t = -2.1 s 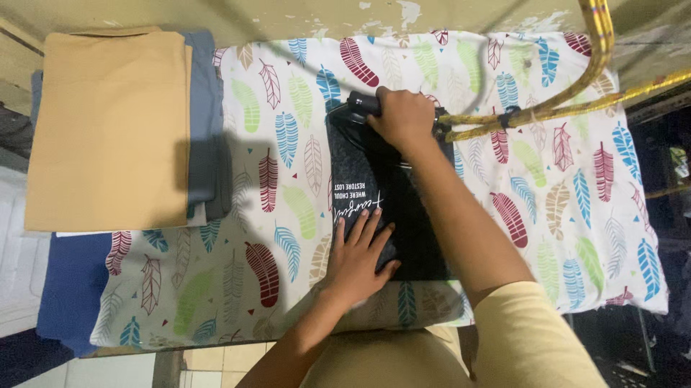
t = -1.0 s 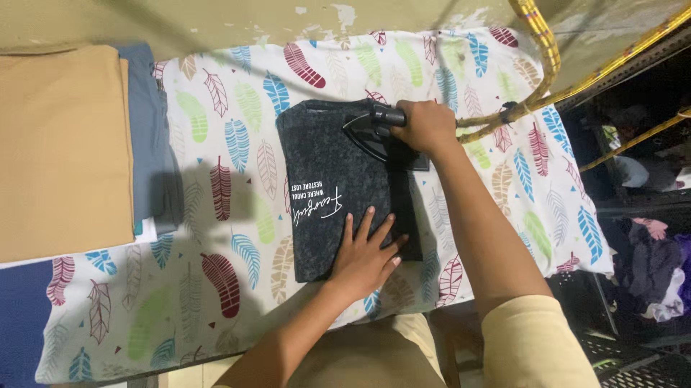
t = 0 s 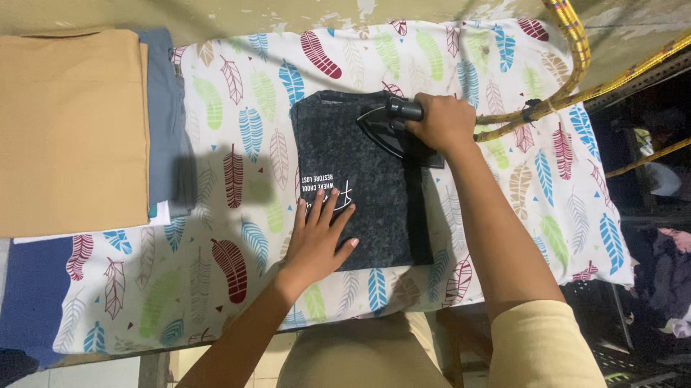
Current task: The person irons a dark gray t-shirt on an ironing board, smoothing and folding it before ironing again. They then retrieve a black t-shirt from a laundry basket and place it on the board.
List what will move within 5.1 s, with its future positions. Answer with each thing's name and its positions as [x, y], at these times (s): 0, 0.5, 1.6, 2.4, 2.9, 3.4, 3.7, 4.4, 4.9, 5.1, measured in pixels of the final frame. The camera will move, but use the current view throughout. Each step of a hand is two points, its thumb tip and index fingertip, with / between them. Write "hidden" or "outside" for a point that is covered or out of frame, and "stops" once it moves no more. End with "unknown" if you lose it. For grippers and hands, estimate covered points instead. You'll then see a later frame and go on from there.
black clothes iron: [402, 128] [400, 131] [362, 136] [361, 137] [391, 132] [389, 130] [388, 130] [388, 134] [391, 136] [390, 144]
left hand: [355, 243]/[351, 207] [355, 244]/[348, 207] [352, 241]/[340, 200] [342, 234]/[339, 216] [339, 239]/[339, 230] [393, 269]/[402, 242] [388, 280]/[399, 254] [371, 248]/[375, 219] [366, 244]/[366, 217] [362, 238]/[357, 210]
right hand: [408, 126]/[419, 112] [408, 125]/[418, 115] [362, 136]/[361, 113] [365, 138]/[360, 117] [397, 129]/[410, 113] [393, 125]/[407, 112] [392, 123]/[407, 112] [388, 125]/[404, 115] [394, 131]/[404, 116] [398, 144]/[403, 126]

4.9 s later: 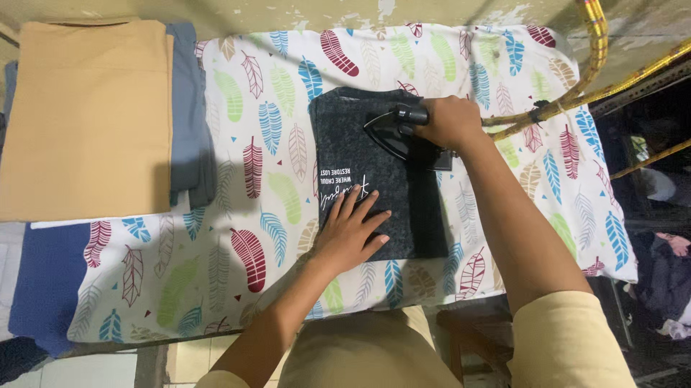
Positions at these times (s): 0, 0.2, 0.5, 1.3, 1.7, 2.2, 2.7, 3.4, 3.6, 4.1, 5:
black clothes iron: [409, 135] [409, 143] [402, 158] [382, 238] [391, 198] [421, 127] [419, 132] [369, 121] [368, 121] [364, 157] [363, 235]
left hand: [386, 238]/[386, 212] [382, 232]/[377, 204] [371, 222]/[359, 189] [340, 207]/[354, 188] [332, 207]/[346, 187] [372, 228]/[369, 211] [405, 231]/[408, 202] [330, 198]/[334, 188] [324, 226]/[321, 214] [337, 244]/[326, 234] [306, 217]/[308, 211]
right hand: [413, 130]/[423, 116] [416, 142]/[421, 126] [412, 161]/[411, 142] [393, 258]/[385, 233] [401, 212]/[403, 187] [423, 119]/[441, 111] [423, 129]/[434, 117] [355, 121]/[366, 107] [354, 122]/[363, 105] [365, 158]/[364, 141] [369, 261]/[358, 235]

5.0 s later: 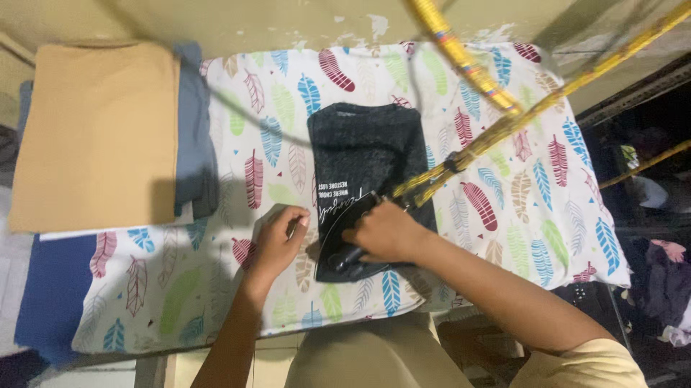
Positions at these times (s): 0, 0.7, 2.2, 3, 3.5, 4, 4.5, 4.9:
black clothes iron: [358, 235] [437, 134] [490, 71] stops
folded dark gray printed t-shirt: [371, 189] [371, 189] [371, 189] [372, 184] [367, 169] [406, 191] [352, 125] [347, 139]
left hand: [304, 219]/[305, 214] [326, 202]/[324, 190] [324, 195]/[320, 184] [397, 267]/[403, 240] [379, 230]/[388, 212] [414, 272]/[432, 250] [348, 214]/[319, 194] [333, 216]/[315, 193]
right hand: [365, 261]/[354, 236] [452, 122]/[444, 110] [440, 152]/[447, 141] [421, 186]/[426, 177] [401, 191]/[401, 171] [387, 162]/[383, 149] [324, 125]/[334, 103] [407, 151]/[421, 140]

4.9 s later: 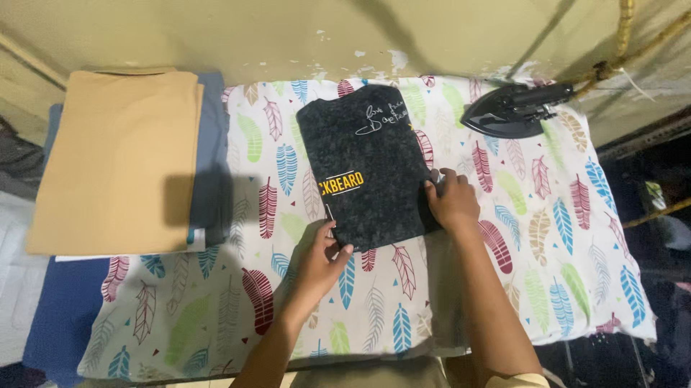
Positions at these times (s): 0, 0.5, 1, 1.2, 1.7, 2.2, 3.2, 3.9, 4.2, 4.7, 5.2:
folded dark gray printed t-shirt: [367, 168] [371, 199] [373, 195] [373, 195] [373, 195] [373, 195] [373, 195] [373, 195] [373, 195] [378, 199] [378, 200]
left hand: [349, 247]/[332, 221] [327, 277]/[324, 254] [346, 165]/[338, 141] [345, 153]/[335, 130] [370, 142]/[362, 122] [401, 151]/[398, 125] [415, 172]/[423, 162] [410, 242]/[410, 226] [412, 241]/[412, 225] [417, 246]/[417, 232] [420, 246]/[419, 232]
right hand: [427, 183]/[442, 173] [429, 236]/[439, 232] [401, 212]/[414, 184] [400, 215]/[417, 185] [402, 215]/[419, 186] [402, 214]/[418, 185] [405, 211]/[421, 184] [422, 210]/[423, 186] [421, 207]/[425, 185] [426, 160]/[430, 159] [421, 130]/[424, 135]

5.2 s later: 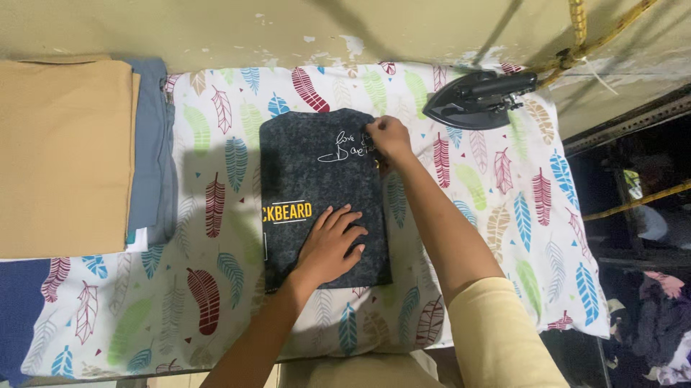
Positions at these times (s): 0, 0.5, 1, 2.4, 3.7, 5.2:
black clothes iron: [475, 101] [475, 101] [475, 101] [399, 128] [342, 147] [326, 124]
left hand: [361, 247]/[362, 233] [367, 257]/[372, 234] [381, 270]/[379, 247] [355, 248]/[351, 220] [314, 237]/[305, 219] [313, 235]/[305, 218]
right hand: [371, 125]/[375, 129] [367, 118]/[372, 120] [374, 104]/[376, 98] [395, 117]/[409, 105] [315, 150]/[341, 132] [297, 115]/[328, 105]

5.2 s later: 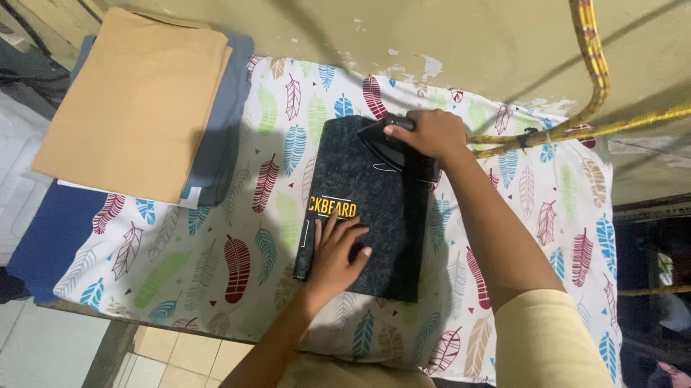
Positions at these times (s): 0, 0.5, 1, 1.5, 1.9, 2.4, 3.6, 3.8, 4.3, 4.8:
black clothes iron: [402, 145] [404, 145] [394, 154] [363, 137] [377, 155] [383, 154] [385, 279] [428, 258] [498, 229] [523, 177]
left hand: [369, 248]/[365, 229] [322, 257]/[328, 243] [323, 260]/[325, 244] [331, 265]/[328, 241] [331, 269]/[327, 243] [324, 284]/[324, 261] [315, 274]/[312, 253] [318, 276]/[318, 256] [398, 315]/[400, 271] [393, 314]/[395, 272]
right hand: [386, 132]/[413, 129] [388, 135]/[413, 129] [380, 156]/[398, 142] [332, 122]/[364, 118] [354, 151]/[375, 137] [366, 149]/[394, 141] [370, 313]/[397, 281] [422, 280]/[441, 249] [486, 228]/[506, 210] [511, 172]/[535, 153]

